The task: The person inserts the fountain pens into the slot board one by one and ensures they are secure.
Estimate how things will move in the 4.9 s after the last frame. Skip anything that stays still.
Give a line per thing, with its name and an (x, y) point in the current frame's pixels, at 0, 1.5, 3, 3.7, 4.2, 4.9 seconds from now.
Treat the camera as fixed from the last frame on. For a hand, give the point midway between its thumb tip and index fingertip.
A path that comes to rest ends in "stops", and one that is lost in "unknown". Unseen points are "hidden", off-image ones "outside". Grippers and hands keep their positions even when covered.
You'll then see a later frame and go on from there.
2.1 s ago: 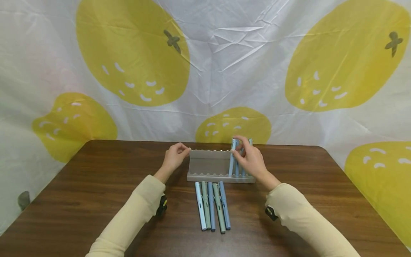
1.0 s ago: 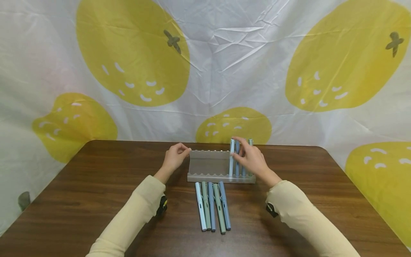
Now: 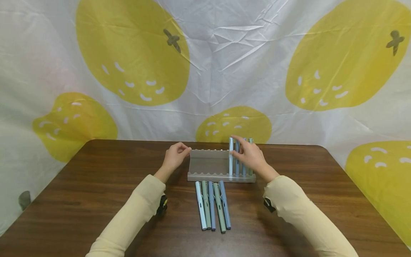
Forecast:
blue fountain pen: (225, 205) (225, 205) (235, 207) (237, 206) (237, 195) (232, 175)
right hand: (231, 143) (224, 179) (225, 185) (225, 184) (228, 171) (227, 154)

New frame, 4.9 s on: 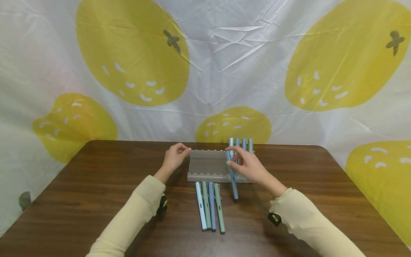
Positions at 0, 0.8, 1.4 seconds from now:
blue fountain pen: (232, 176) (229, 155) (226, 158)
right hand: (227, 155) (229, 138) (227, 143)

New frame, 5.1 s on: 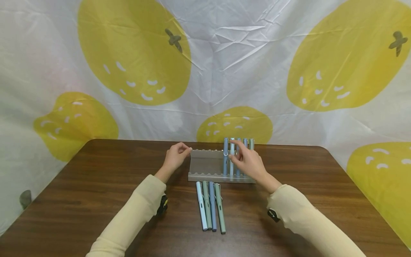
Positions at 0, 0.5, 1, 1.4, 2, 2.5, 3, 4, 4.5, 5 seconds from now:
green fountain pen: (220, 208) (220, 208) (220, 208) (220, 208) (228, 213) (232, 214) (234, 215) (234, 209) (232, 201) (230, 189)
right hand: (230, 148) (227, 166) (221, 182) (218, 186) (223, 189) (222, 191) (221, 193) (222, 185) (224, 175) (225, 165)

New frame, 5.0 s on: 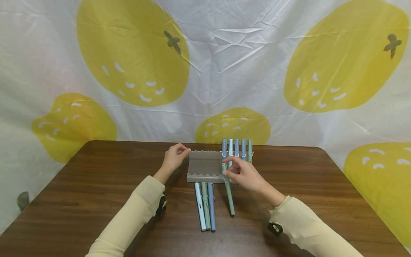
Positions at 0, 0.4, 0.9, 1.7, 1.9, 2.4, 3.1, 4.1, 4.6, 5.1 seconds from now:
green fountain pen: (229, 190) (226, 181) (226, 168) (223, 155) (222, 154) (221, 157) stops
right hand: (224, 165) (223, 158) (225, 148) (225, 137) (225, 136) (223, 140) (221, 143) stops

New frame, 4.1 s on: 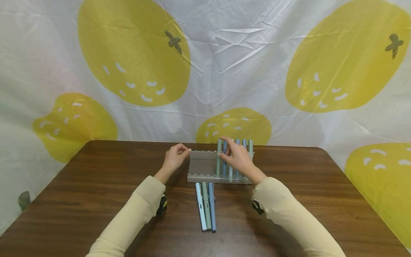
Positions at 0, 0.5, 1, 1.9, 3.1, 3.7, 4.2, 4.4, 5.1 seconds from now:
blue fountain pen: (213, 207) (213, 207) (213, 207) (213, 207) (223, 209) (224, 211) (225, 212) (226, 213) (226, 207)
right hand: (220, 145) (220, 144) (220, 144) (217, 171) (219, 185) (217, 187) (216, 190) (216, 189) (216, 182)

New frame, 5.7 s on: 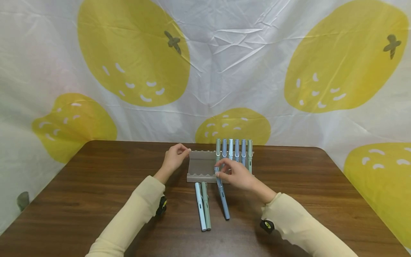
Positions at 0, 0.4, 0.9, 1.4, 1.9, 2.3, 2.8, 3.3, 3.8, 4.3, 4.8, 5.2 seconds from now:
blue fountain pen: (222, 193) (219, 182) (217, 169) (217, 159) (215, 156) (214, 158) stops
right hand: (217, 168) (217, 158) (219, 148) (220, 140) (220, 139) (218, 142) (215, 144) (214, 145) (213, 145) (213, 144) (213, 144) (212, 153)

